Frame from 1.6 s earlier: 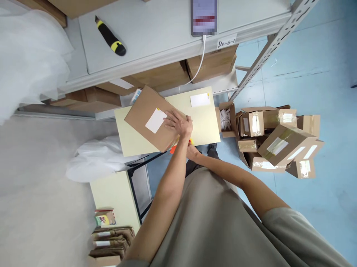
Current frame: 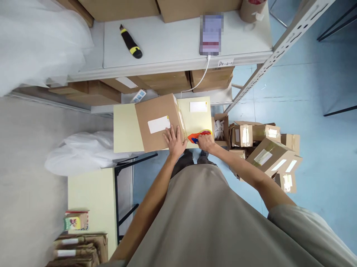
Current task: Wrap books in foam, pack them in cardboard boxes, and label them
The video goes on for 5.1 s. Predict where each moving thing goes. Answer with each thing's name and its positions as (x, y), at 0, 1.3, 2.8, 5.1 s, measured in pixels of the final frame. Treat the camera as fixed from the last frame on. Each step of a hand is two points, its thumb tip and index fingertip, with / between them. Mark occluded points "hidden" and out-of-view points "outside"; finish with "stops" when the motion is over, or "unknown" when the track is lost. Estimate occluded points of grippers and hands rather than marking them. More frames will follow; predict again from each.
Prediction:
brown cardboard box: (161, 122) (141, 129) (159, 123) (155, 128)
orange and blue tape dispenser: (199, 136) (161, 39) hidden (159, 36)
left hand: (185, 140)/(177, 127) (150, 72)/(152, 48) (180, 137)/(179, 128) (126, 113)/(128, 118)
right hand: (196, 142)/(199, 139) (166, 48)/(167, 37) (185, 148)/(185, 145) (176, 114)/(179, 117)

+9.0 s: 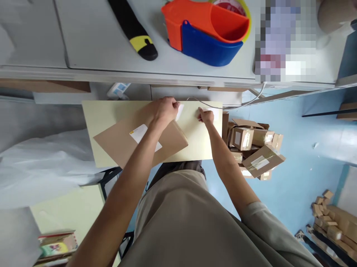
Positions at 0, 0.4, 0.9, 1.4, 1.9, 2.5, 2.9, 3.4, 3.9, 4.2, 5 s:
white label with yellow corner: (179, 112) (188, 118) (241, 158) (276, 168) (262, 181) (258, 169) (265, 163) (268, 159) (285, 146) (311, 152) (294, 158)
white label backing paper: hidden hidden hidden hidden hidden hidden hidden hidden (247, 142) (242, 139) (243, 131)
left hand: (179, 103)/(177, 108) (180, 138)/(182, 136) (222, 178)/(218, 167) (255, 184)/(248, 183) (257, 182)/(254, 183) (254, 175)/(253, 176) (258, 171)/(256, 173) (259, 167)/(259, 169) (234, 148)/(235, 148) (238, 139)/(237, 139) (241, 133)/(238, 132)
right hand: (198, 106)/(199, 116) (208, 116)/(194, 128) (231, 165)/(224, 158) (269, 174)/(252, 168) (268, 187)/(262, 183) (260, 174)/(257, 174) (264, 172)/(260, 171) (267, 167)/(262, 167) (301, 150)/(293, 153) (326, 160)/(314, 162) (304, 161)/(292, 163)

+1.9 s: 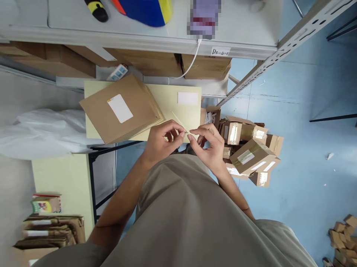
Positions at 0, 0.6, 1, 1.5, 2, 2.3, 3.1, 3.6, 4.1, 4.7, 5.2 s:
white label with yellow corner: (181, 126) (190, 124) (198, 120) (205, 119) (242, 119) (269, 126) (254, 136) (239, 124) (187, 116) (94, 118) (66, 122)
white label backing paper: hidden hidden hidden hidden (212, 120) (213, 122) (221, 118) (229, 113) hidden hidden hidden
left hand: (184, 133)/(183, 135) (190, 132)/(190, 135) (196, 130)/(195, 133) (201, 129)/(201, 131) (198, 124)/(199, 124) (208, 120)/(209, 121) (218, 119)/(216, 119) (227, 115)/(224, 117) (184, 116)/(177, 117) (64, 118)/(70, 118) (35, 120)/(53, 121)
right hand: (190, 136)/(188, 134) (196, 132)/(195, 134) (201, 131)/(200, 132) (206, 128)/(206, 131) (257, 123)/(253, 128) (283, 133)/(274, 139) (265, 138)/(257, 143) (241, 127)/(236, 133) (182, 127)/(181, 129) (116, 118)/(127, 122) (83, 126)/(96, 131)

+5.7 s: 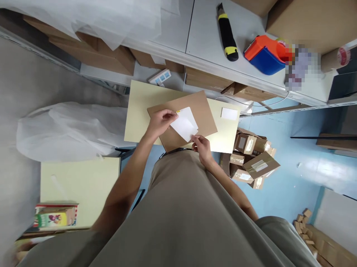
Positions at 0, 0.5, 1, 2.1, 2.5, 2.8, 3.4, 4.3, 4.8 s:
white label with yellow corner: (184, 127) (187, 120) (188, 119) (188, 118) (189, 119) (189, 119) (187, 118) stops
left hand: (179, 116)/(176, 116) (185, 110)/(183, 110) (187, 108)/(185, 109) (184, 107)/(185, 109) (184, 107)/(185, 109) (185, 107)/(185, 110) (184, 108)/(185, 111) (185, 130)/(185, 119) (185, 125)/(183, 113)
right hand: (191, 134)/(193, 140) (192, 128)/(192, 137) (192, 127)/(192, 134) (191, 129)/(190, 133) (191, 129)/(191, 133) (191, 130)/(191, 133) (188, 122)/(187, 123) (185, 109)/(184, 112) (188, 119)/(188, 122)

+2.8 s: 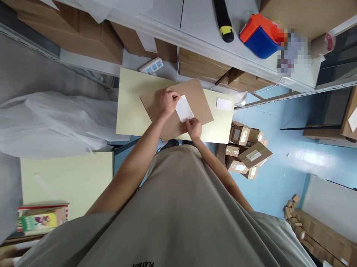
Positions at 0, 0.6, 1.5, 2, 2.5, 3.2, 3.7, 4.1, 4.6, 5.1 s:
brown cardboard box: (177, 110) (177, 110) (177, 110) (177, 110) (177, 110) (177, 110) (177, 110) (180, 109) (189, 120) (190, 120)
left hand: (179, 96)/(180, 99) (179, 97)/(180, 99) (181, 119)/(180, 108) (180, 114)/(179, 101) (185, 124)/(181, 111) (188, 130)/(182, 116) (153, 134)/(154, 134) (164, 137)/(161, 132) (161, 113)/(160, 119) (171, 117)/(161, 110)
right hand: (187, 119)/(187, 123) (183, 111)/(182, 113) (180, 98)/(179, 101) (184, 109)/(183, 111) (180, 104)/(178, 107) (176, 106)/(176, 108) (214, 118)/(211, 117) (207, 122)/(207, 120) (221, 120)/(218, 123) (216, 133)/(215, 135)

